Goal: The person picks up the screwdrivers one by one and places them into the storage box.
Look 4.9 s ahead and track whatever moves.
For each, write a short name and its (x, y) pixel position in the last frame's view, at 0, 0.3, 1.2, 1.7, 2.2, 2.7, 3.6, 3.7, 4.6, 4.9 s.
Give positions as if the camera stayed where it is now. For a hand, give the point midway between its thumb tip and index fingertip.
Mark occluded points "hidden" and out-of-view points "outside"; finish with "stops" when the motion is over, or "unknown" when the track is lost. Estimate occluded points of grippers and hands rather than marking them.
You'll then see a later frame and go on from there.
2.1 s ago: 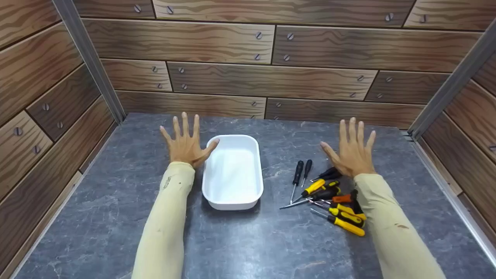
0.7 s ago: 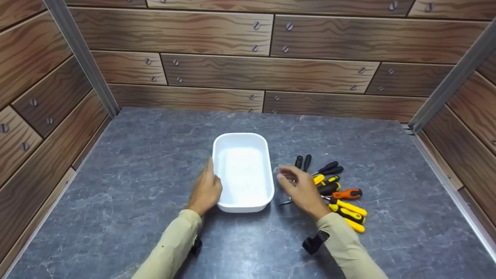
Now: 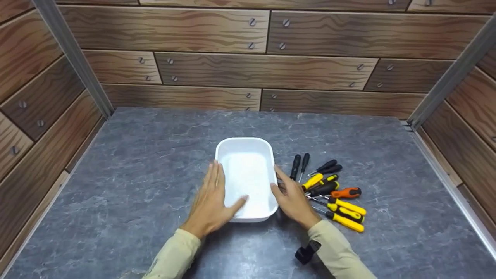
orange-handled screwdriver: (340, 193) (340, 193) (336, 194) (343, 188) (305, 160) (241, 176) hidden hidden (230, 203) (230, 203)
left hand: (240, 181) (246, 194) (245, 196) unknown
right hand: (279, 177) (283, 178) (348, 195) (353, 192) (308, 175) (247, 189) unknown

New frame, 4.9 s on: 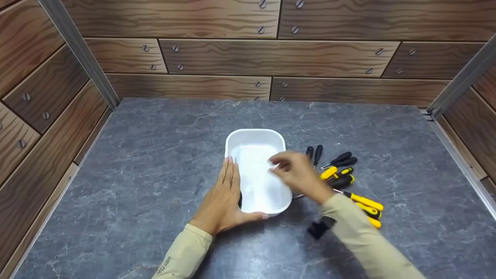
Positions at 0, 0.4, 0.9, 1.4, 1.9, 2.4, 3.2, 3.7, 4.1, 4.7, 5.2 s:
long black screwdriver with yellow end cap: (334, 184) (334, 184) (334, 184) (330, 185) (334, 174) (310, 152) (250, 176) (246, 181) stops
right hand: (277, 170) (332, 165) (342, 184) (348, 182) (346, 177) (316, 169) (259, 188) (255, 195) (253, 195) (252, 195) (254, 190)

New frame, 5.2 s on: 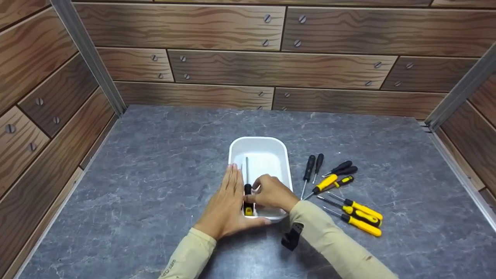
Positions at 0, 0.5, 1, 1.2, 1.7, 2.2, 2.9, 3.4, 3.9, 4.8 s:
yellow screwdriver with black collar: (357, 206) (357, 206) (357, 206) (357, 206) (357, 208) (362, 199) (304, 170) (262, 179) (258, 190) (254, 193)
right hand: (256, 196) (279, 168) (353, 177) (362, 197) (365, 212) (368, 203) (310, 176) (271, 182) (265, 193) (262, 194)

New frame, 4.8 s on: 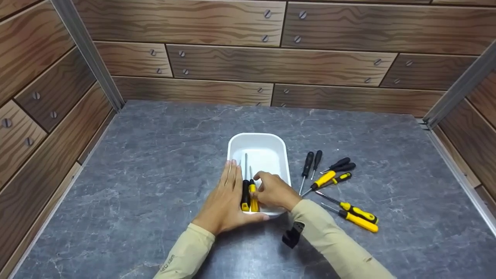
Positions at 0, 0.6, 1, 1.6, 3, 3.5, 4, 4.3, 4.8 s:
large yellow and black patterned screwdriver: (350, 208) (350, 208) (350, 208) (351, 209) (276, 173) (261, 184) (260, 186) stops
right hand: (260, 190) (302, 170) (348, 191) (359, 214) (283, 180) (269, 186) (269, 192) stops

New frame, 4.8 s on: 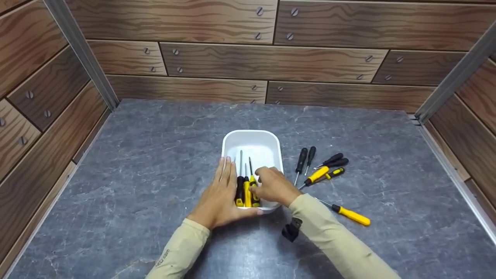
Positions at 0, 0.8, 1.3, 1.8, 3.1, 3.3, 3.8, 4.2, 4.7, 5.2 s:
yellow screwdriver with black collar: (345, 212) (345, 212) (346, 213) (339, 214) (260, 177) (254, 182) (252, 183) (253, 182) (264, 186) (264, 186)
right hand: (261, 187) (344, 207) (348, 218) (344, 217) (270, 179) (265, 184) (267, 188) (267, 187) (278, 166) (333, 170)

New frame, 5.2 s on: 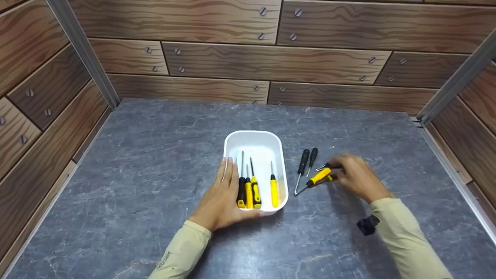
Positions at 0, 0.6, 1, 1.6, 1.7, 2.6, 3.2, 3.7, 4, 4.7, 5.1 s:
small black and yellow screwdriver: (331, 177) (333, 179) (338, 186) (314, 163) (309, 162) (262, 180) (261, 178) (261, 177) (263, 187) stops
right hand: (335, 171) (339, 181) (344, 188) (319, 171) (314, 169) (268, 186) (269, 189) (270, 189) (273, 172) (324, 178) (322, 184)

